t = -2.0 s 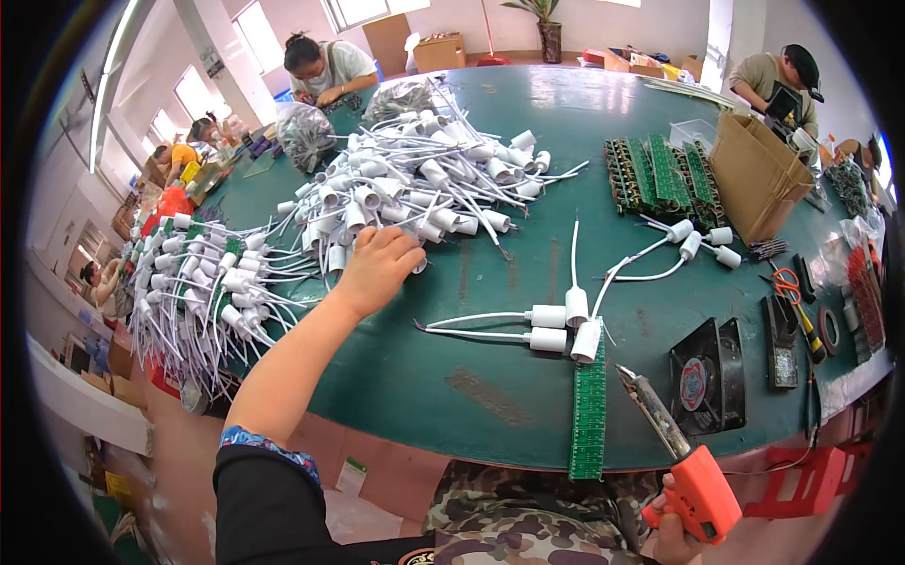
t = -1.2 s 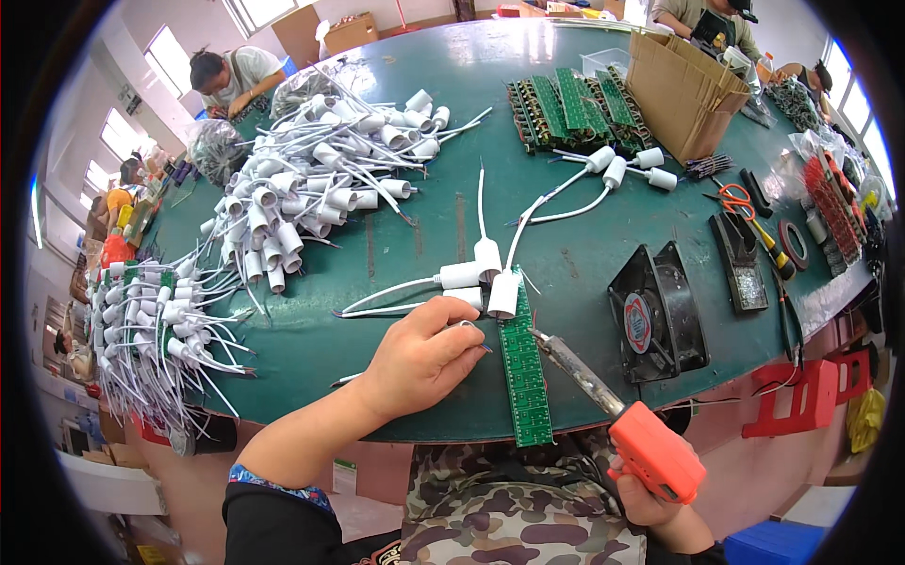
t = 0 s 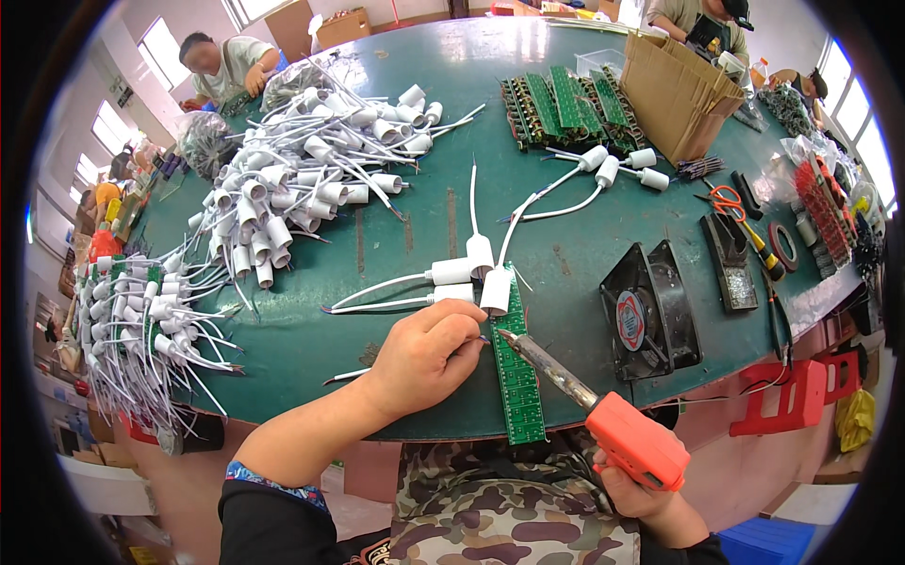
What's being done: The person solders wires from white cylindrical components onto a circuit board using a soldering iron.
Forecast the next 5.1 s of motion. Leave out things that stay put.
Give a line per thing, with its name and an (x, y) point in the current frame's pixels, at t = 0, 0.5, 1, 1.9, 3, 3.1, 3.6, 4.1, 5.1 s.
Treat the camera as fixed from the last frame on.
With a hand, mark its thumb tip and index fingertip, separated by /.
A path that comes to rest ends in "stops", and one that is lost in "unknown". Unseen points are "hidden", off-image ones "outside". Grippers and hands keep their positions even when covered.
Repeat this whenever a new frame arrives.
orange soldering gun: (632, 438) (631, 438) (634, 435) (635, 435) (587, 394) (591, 389) (591, 383) (608, 373) (607, 377)
left hand: (474, 342)/(469, 338) (472, 343)/(465, 341) (473, 343)/(470, 338) (474, 347)/(474, 339) (543, 421)/(542, 414) (543, 419)/(542, 412) (542, 419)/(540, 417) (538, 416)/(537, 409) (538, 414)/(546, 402)
right hand: (589, 476)/(619, 423) (587, 473)/(616, 422) (592, 469)/(613, 423) (594, 467)/(615, 422) (557, 412)/(590, 358) (554, 413)/(594, 353) (553, 414)/(583, 354) (554, 414)/(586, 352) (550, 420)/(572, 372)

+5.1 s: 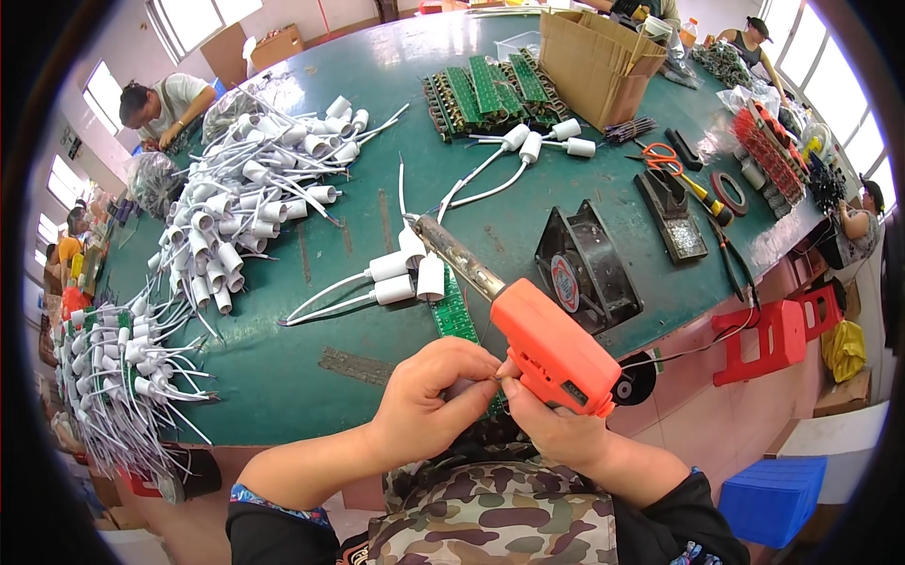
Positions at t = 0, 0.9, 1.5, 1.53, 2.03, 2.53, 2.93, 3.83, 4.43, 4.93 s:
orange soldering gun: (550, 342) (555, 336) (577, 362) (590, 363) (596, 395) (580, 396) (576, 396) (587, 399) stops
left hand: (490, 388)/(494, 376) (485, 393)/(483, 383) (430, 389)/(435, 379) (413, 374)/(420, 365) (425, 333)/(428, 322) (427, 338)/(430, 328) unknown
right hand: (504, 392)/(513, 342) (505, 386)/(509, 358) (513, 414)/(513, 405) (520, 412)/(521, 403) (569, 439)/(557, 398) (553, 434)/(549, 396) (551, 435)/(554, 397) (558, 434)/(560, 401) (559, 436)/(569, 394) (559, 435)/(571, 390)

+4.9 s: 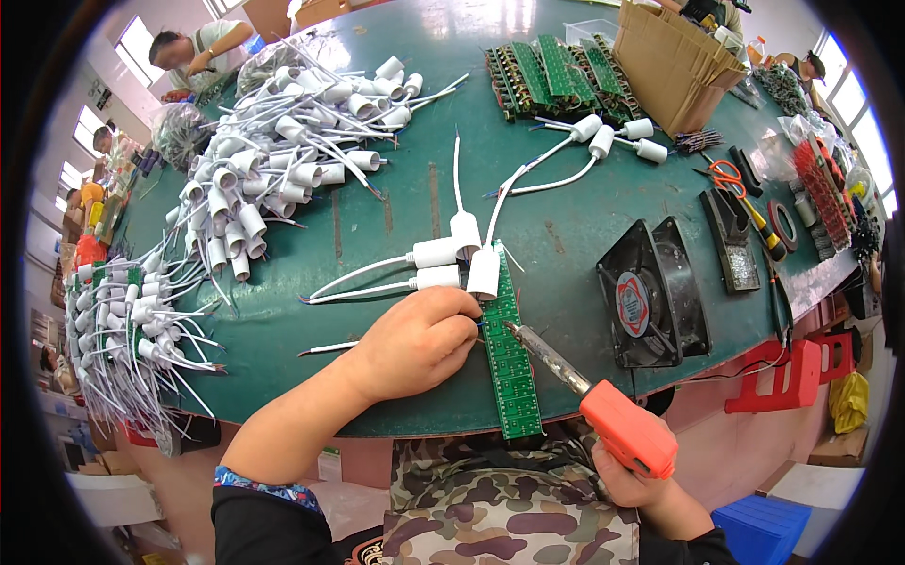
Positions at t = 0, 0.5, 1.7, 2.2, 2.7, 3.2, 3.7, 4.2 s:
orange soldering gun: (624, 425) (617, 425) (607, 425) (639, 431) (638, 432) (645, 438) (663, 427) (654, 429)
white cylindrical socket with wire: hidden hidden hidden hidden hidden (445, 327) (457, 311) (457, 311)
left hand: (466, 344)/(471, 334) (469, 336)/(471, 329) (467, 337)/(473, 330) (468, 337)/(474, 328) (467, 336)/(473, 329) (432, 348)/(447, 312) (353, 281)/(366, 266) (255, 233)/(263, 212)
right hand: (588, 457)/(612, 414) (582, 457)/(600, 417) (582, 447)/(601, 410) (600, 460)/(611, 426) (597, 463)/(609, 429) (602, 466)/(612, 438) (632, 453)/(637, 418) (603, 452)/(616, 425)

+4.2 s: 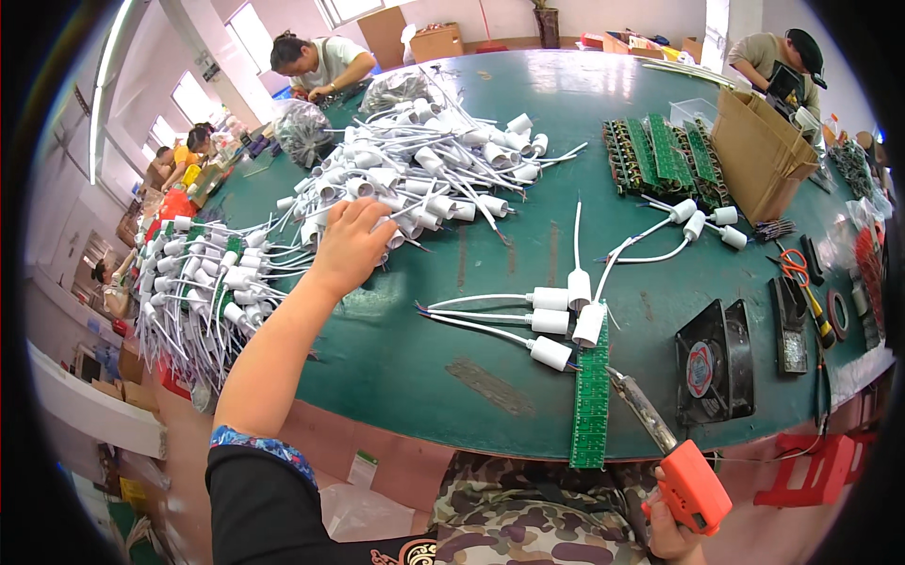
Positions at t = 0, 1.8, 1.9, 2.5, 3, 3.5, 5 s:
orange soldering gun: (693, 484) (667, 484) (667, 484) (662, 484) (661, 483) (676, 488) (665, 485)
white cylindrical socket with wire: (389, 236) (556, 368) stops
left hand: (380, 243)/(393, 226) (554, 391)/(564, 382) stops
right hand: (644, 499)/(662, 476) (628, 508)/(649, 477) (628, 509)/(648, 477) (626, 509)/(643, 480) (630, 505)/(646, 475) (638, 511)/(655, 482) (629, 507)/(656, 471)

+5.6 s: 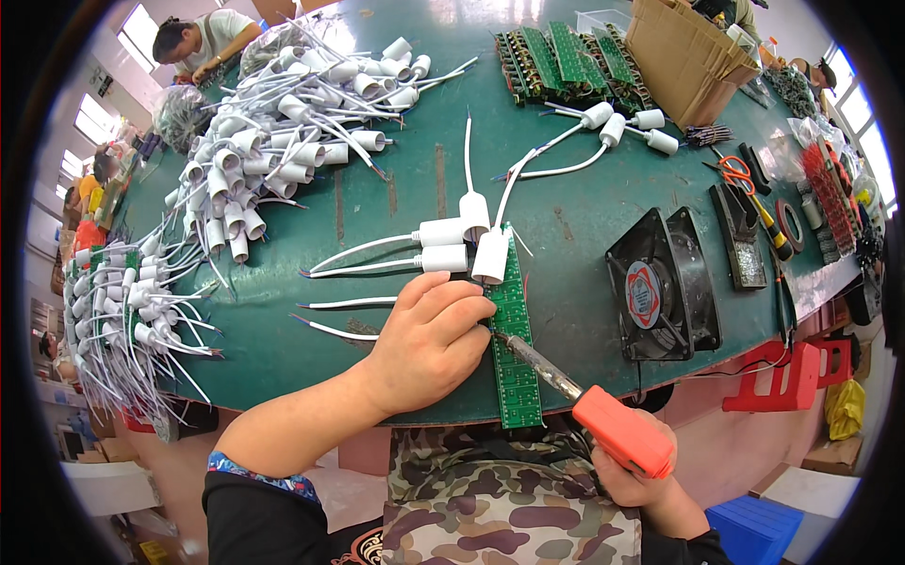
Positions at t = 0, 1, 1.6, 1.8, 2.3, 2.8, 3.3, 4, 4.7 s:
orange soldering gun: (621, 429) (639, 433) (670, 439) (694, 429) (687, 417) (683, 427) (662, 447) (635, 444) (623, 440)
white cylindrical socket with wire: hidden (470, 324) (480, 332) (498, 256) (507, 305) stops
white cylindrical socket with wire: (238, 249) (238, 249) (238, 249) (238, 249) (236, 250) (314, 281) (444, 330) (468, 344) hidden
left hand: (472, 346)/(479, 336) (473, 343)/(474, 338) (445, 349)/(473, 323) (492, 334)/(519, 310) (232, 262)/(240, 244) (318, 285)/(313, 264) (451, 345)/(466, 334) (474, 358)/(481, 351) unknown
right hand: (588, 458)/(608, 417) (601, 461)/(619, 427) (620, 467)/(628, 446) (658, 453)/(667, 419) (644, 438)/(651, 403) (650, 453)/(659, 419) (618, 466)/(625, 443) (597, 468)/(612, 440) (590, 465)/(607, 429)

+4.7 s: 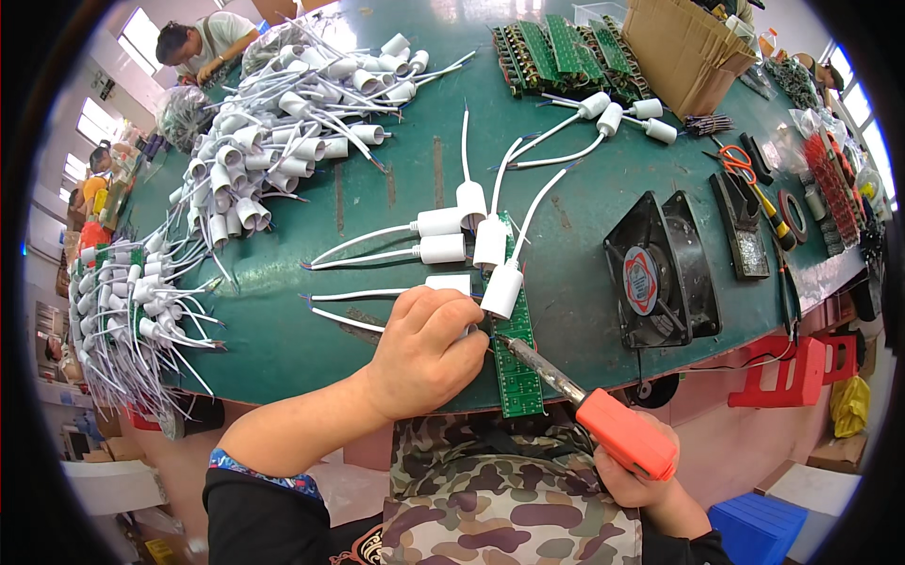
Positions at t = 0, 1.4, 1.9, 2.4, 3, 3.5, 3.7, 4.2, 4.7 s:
orange soldering gun: (624, 431) (642, 438) (641, 439) (632, 438) (626, 438) (653, 443) (656, 443) (624, 393) (663, 378)
white cylindrical socket with wire: hidden (468, 337) (468, 332) hidden hidden hidden hidden (457, 336) (461, 303)
right hand: (590, 457)/(607, 419) (605, 459)/(621, 429) (611, 457)/(614, 447) (594, 460)/(605, 438) (593, 459)/(616, 421) (612, 466)/(621, 439) (608, 475)/(614, 445) (621, 434)/(592, 375) (653, 413)/(640, 360)

